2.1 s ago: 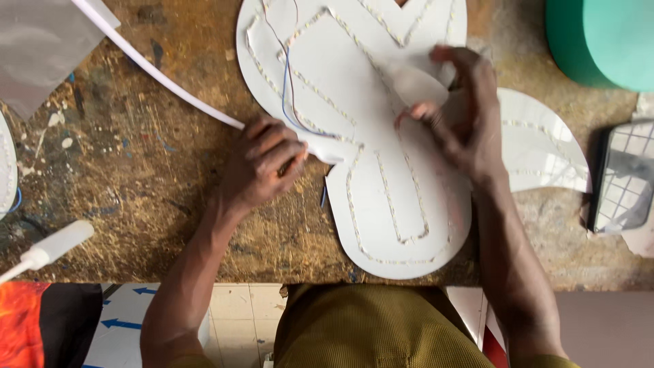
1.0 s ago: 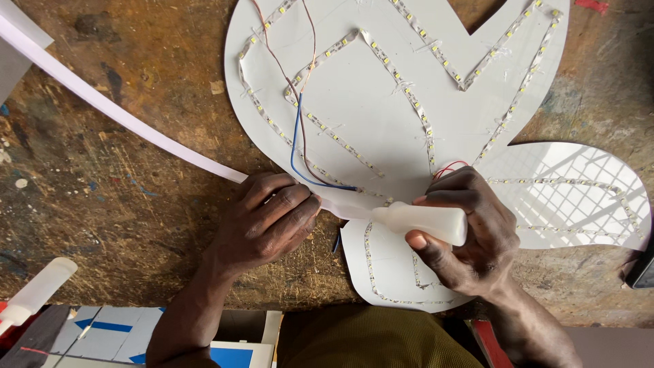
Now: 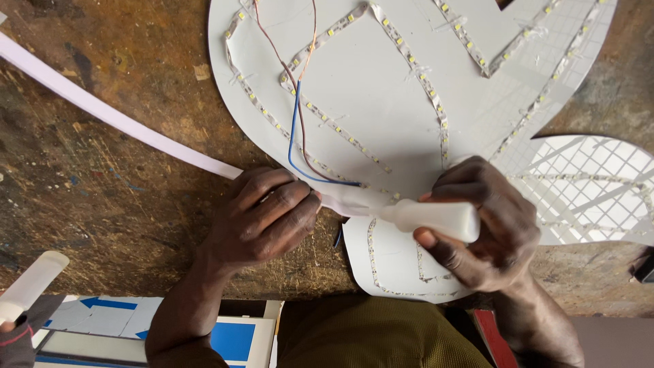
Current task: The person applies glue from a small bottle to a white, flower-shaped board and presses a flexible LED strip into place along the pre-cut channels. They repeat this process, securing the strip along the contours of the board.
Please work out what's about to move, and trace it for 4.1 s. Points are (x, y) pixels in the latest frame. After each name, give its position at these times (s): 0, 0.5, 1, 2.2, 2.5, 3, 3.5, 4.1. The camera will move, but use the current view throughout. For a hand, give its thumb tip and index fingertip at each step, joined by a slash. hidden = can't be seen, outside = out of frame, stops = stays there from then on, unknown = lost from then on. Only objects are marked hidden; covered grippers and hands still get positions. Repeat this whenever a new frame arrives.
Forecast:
small white glue bottle: (434, 219) outside outside stops
long flexible white strip: (143, 133) (143, 150) (149, 187) (172, 192) (174, 188) (159, 171) (186, 150) (315, 189)
left hand: (317, 203)/(316, 197) (314, 196)/(312, 197) (319, 205)/(314, 203) (321, 210)/(318, 212) (321, 207)/(320, 204) (293, 181)/(300, 178) (279, 167)/(299, 170) (291, 158)/(305, 160)
right hand: (425, 233)/(436, 200) (620, 170)/outside outside (344, 230)/(334, 226) (333, 221)/(335, 217) (342, 215)/(337, 216) (336, 216)/(333, 212) (332, 219)/(329, 218)

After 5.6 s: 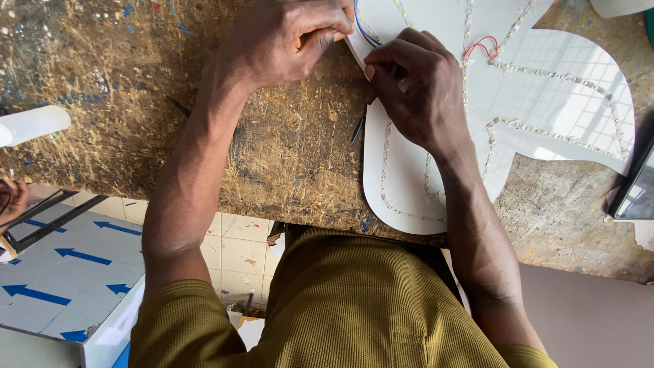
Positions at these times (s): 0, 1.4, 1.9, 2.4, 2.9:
small white glue bottle: (620, 6) hidden (549, 18) (454, 48) (445, 33)
long flexible white strip: (354, 51) (361, 47) (366, 43) outside outside
left hand: (331, 30)/(342, 37) (338, 26)/(347, 30) (357, 24)/(350, 24) (348, 32)/(344, 28) (344, 25)/(345, 23)
right hand: (373, 69)/(368, 69) (585, 22)/outside (510, 23)/outside (443, 58)/(459, 35) (432, 36)/(443, 24)

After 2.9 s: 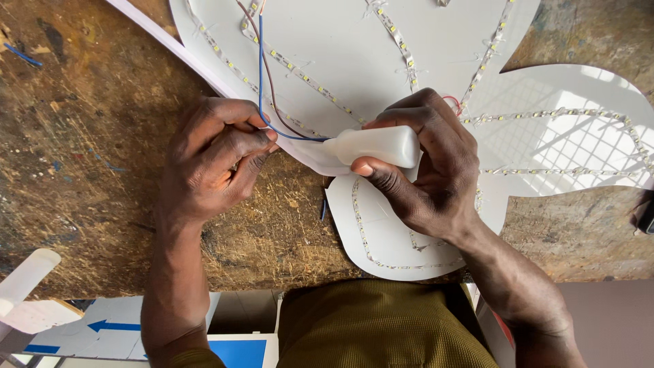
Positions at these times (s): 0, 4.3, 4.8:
small white glue bottle: (375, 147) hidden (612, 153)
long flexible white strip: (194, 63) (269, 157) (264, 158)
right hand: (357, 162)/(374, 128) (302, 165)/(303, 173) (297, 174)/(287, 163)

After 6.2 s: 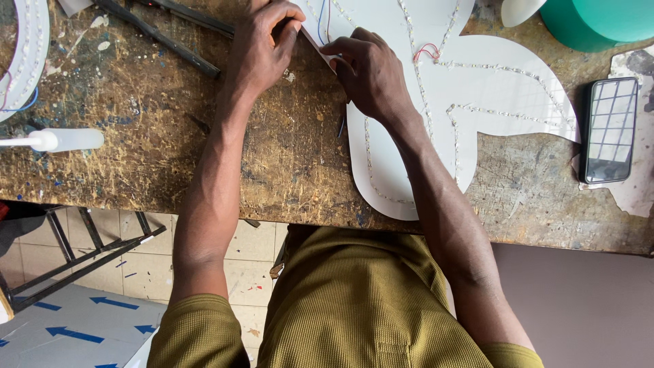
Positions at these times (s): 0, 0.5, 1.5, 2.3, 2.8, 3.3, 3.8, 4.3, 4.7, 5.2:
small white glue bottle: (521, 10) (521, 10) hidden outside outside outside outside outside outside (528, 17)
long flexible white strip: (313, 43) (315, 47) (312, 38) outside outside outside outside outside outside outside
left hand: (300, 21)/(302, 21) (302, 22)/(297, 19) (305, 21)/(299, 19) (302, 12)/(306, 9) (302, 13)/(305, 10) (301, 12)/(305, 10) (302, 11)/(305, 9) (302, 16)/(304, 13) (305, 24)/(303, 25) (305, 40)/(306, 42)

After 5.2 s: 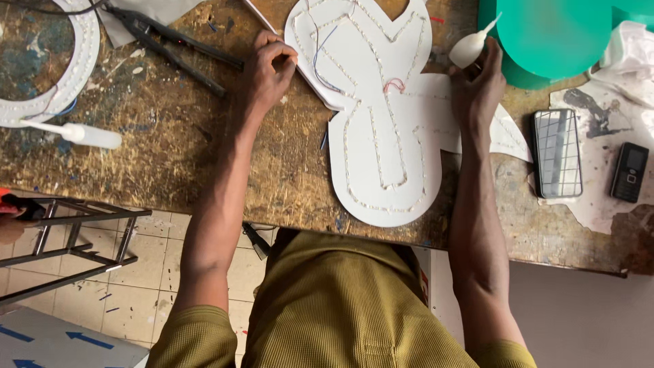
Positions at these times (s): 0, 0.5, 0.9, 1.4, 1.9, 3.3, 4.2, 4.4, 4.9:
small white glue bottle: (468, 49) (467, 48) (467, 51) (469, 46) (469, 46) (469, 46) (468, 42) (488, 43) (604, 102)
long flexible white strip: (266, 24) (268, 26) (268, 27) (263, 17) (266, 15) (248, 3) outside (230, 9) (232, 10)
left hand: (293, 58)/(294, 60) (292, 54)/(291, 55) (294, 59)/(295, 61) (293, 61)/(295, 59) (292, 54)/(292, 51) (272, 57)/(277, 53) (259, 61)/(264, 56) stops
right hand: (452, 69)/(485, 35) (454, 69)/(479, 45) (453, 69)/(475, 66) (404, 121)/(418, 93) (390, 114)/(402, 87) (393, 106)/(411, 82) (455, 49)/(485, 28) (477, 48)/(501, 39) (580, 102)/(605, 93)

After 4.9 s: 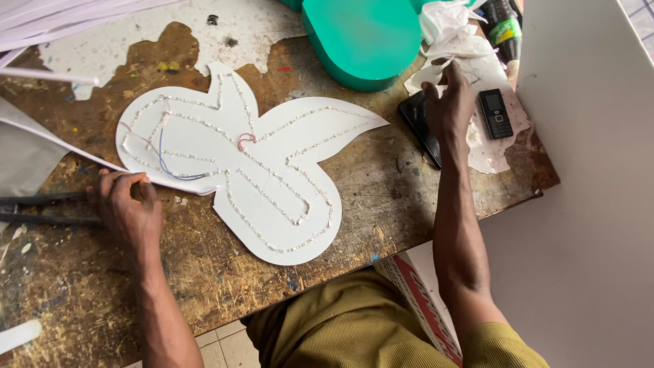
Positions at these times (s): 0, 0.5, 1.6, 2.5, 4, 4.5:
small white glue bottle: (437, 78) (412, 77) stops
long flexible white strip: (87, 155) (76, 152) (65, 153) (65, 153) (107, 334) (180, 312)
white flower-shaped board with LEDs: (238, 153) (238, 153) (238, 153) (233, 164) (207, 176) (239, 154)
translucent long-nozzle glue bottle: (17, 336) (17, 336) (17, 336) (17, 336) outside outside
left hand: (143, 185)/(145, 178) (143, 183)/(144, 181) (148, 176)/(130, 136) (162, 105)/(134, 94) (68, 266)/(55, 235) (162, 245)/(144, 221)
right hand: (423, 84)/(435, 70) (383, 122)/(400, 93) (276, 217)/(278, 181) (289, 210)/(292, 183) (265, 103)/(258, 87) (277, 99)/(268, 86)

